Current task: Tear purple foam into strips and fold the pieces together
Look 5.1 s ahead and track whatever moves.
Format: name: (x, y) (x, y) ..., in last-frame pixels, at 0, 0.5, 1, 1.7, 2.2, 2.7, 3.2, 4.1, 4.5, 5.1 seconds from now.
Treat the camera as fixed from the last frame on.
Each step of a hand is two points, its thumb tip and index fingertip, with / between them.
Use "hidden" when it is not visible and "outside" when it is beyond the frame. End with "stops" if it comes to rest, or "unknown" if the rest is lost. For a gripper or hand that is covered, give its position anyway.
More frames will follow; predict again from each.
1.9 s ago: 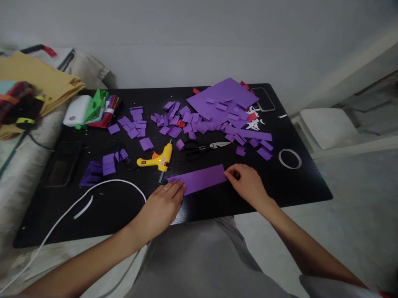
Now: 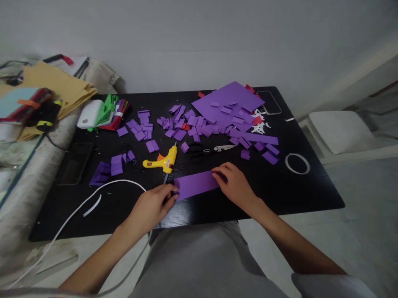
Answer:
purple foam strip: (200, 188) (201, 191) (201, 191) (201, 191) (201, 192) (201, 192) (201, 192) (211, 193) (210, 195) (213, 202)
purple foam strip: (199, 178) (203, 170) (203, 166) stops
left hand: (175, 194)/(177, 193) (173, 198)/(186, 192) (176, 198)/(185, 193) (178, 197)/(182, 194) (174, 161)/(161, 151) (188, 123)/(169, 113) (198, 143)/(209, 124) (201, 193)/(204, 189) (203, 196)/(205, 187) (202, 196)/(207, 192)
right hand: (215, 174)/(212, 173) (210, 174)/(205, 175) (222, 185)/(216, 182) (220, 191)/(215, 184) (186, 159)/(186, 152) (195, 120)/(186, 121) (216, 102)/(212, 104) (233, 85)/(233, 91) (231, 88)/(230, 91) (231, 92)/(229, 89)

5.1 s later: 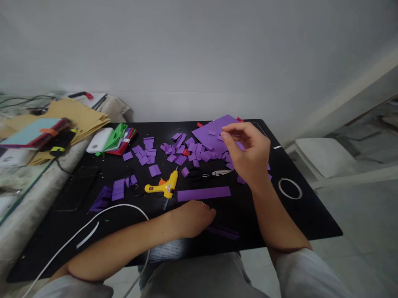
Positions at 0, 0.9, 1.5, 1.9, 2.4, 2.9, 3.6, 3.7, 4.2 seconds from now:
purple foam strip: (213, 230) (190, 154) (181, 164) (183, 164) (175, 172) (170, 186) stops
left hand: (202, 223)/(207, 219) (195, 165)/(188, 165) (198, 164)/(192, 156) (199, 166)/(194, 163) (195, 159)/(192, 165) (192, 155)/(186, 162) (193, 156)/(189, 161) stops
right hand: (224, 133)/(223, 131) (198, 144)/(202, 144) (192, 152)/(195, 149) (198, 146)/(202, 147) (195, 151)/(198, 148) (193, 158)/(194, 150) (191, 160)/(192, 155) stops

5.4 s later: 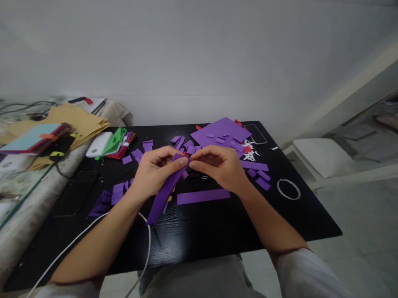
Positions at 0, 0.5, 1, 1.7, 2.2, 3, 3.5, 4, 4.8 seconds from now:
purple foam strip: (166, 189) (168, 192) (171, 189) (169, 190) (174, 186) (191, 159) (175, 135) (202, 180) (203, 185)
left hand: (189, 160)/(186, 162) (189, 160)/(185, 164) (193, 160)/(189, 164) (195, 162)/(188, 166) (197, 165)/(191, 170) (192, 167)/(181, 173) (144, 128)/(139, 133) (192, 164)/(185, 161) (193, 165)/(188, 167)
right hand: (189, 167)/(191, 160) (189, 164)/(192, 166) (195, 157)/(197, 160) (189, 161)/(193, 161) (193, 154)/(196, 158) (216, 135)/(217, 141) (211, 148)/(216, 153) (183, 167)/(182, 165) (186, 164)/(189, 160)

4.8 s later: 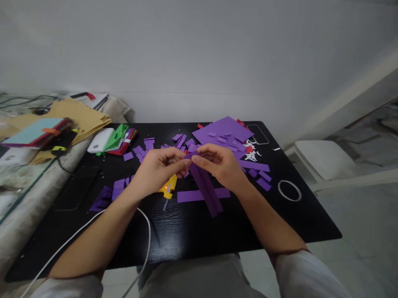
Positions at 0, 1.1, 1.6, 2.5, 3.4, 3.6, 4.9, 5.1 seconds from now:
purple foam strip: (205, 184) (204, 196) (205, 195) (209, 201) (205, 195) (206, 186) (202, 180) (201, 178)
left hand: (195, 163)/(189, 165) (194, 162)/(188, 173) (193, 161)/(188, 171) (189, 161)/(190, 158) (188, 158)/(184, 163) (186, 155)/(184, 159) (186, 154)/(180, 161) (184, 152)/(177, 159)
right hand: (188, 162)/(191, 158) (189, 159)/(191, 162) (189, 158)/(191, 160) (190, 159)/(190, 161) (187, 159)/(189, 162) (188, 156)/(185, 164) (184, 164)/(184, 171) (184, 165)/(185, 172)

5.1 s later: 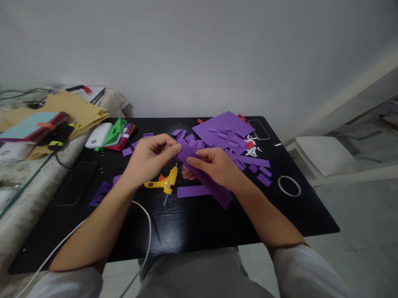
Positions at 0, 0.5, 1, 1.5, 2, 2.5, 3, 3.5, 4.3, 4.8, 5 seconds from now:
purple foam strip: (201, 174) (197, 169) (197, 168) (189, 159) (182, 154) (181, 154) (184, 156) (186, 155) (185, 152) (160, 134) (160, 133)
left hand: (184, 147)/(177, 154) (181, 146)/(174, 154) (189, 152)/(181, 160) (190, 155)/(184, 164) (185, 150)/(179, 160) (188, 156)/(181, 161) (191, 157)/(182, 167) (166, 136)/(158, 146) (191, 155)/(185, 162) (162, 134)/(157, 142) (176, 142)/(171, 150)

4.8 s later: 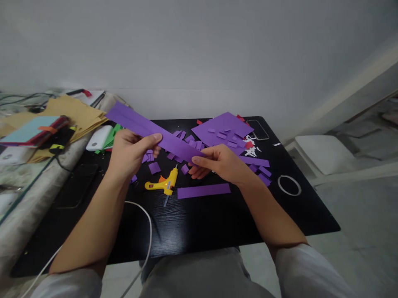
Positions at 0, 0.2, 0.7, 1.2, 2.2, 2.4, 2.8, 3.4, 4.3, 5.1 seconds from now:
purple foam strip: (160, 136) (160, 135) (161, 137) (172, 149) (180, 177) (181, 182) (176, 173) (176, 174) (172, 181) (175, 181)
left hand: (162, 136)/(156, 144) (175, 144)/(171, 151) (139, 126)/(133, 135) (145, 129)/(139, 132) (189, 156)/(181, 156) (189, 153)/(181, 161) (185, 144)/(187, 155) (195, 155)/(193, 163) (193, 157)/(190, 165) (187, 153)/(187, 158)
right hand: (189, 160)/(190, 167) (188, 160)/(190, 167) (191, 159)/(193, 167) (193, 170)/(190, 166) (186, 156)/(192, 149) (189, 153)/(193, 149) (192, 150)/(196, 147) (193, 150)/(197, 148) (193, 150)/(193, 150) (190, 155)/(192, 150)

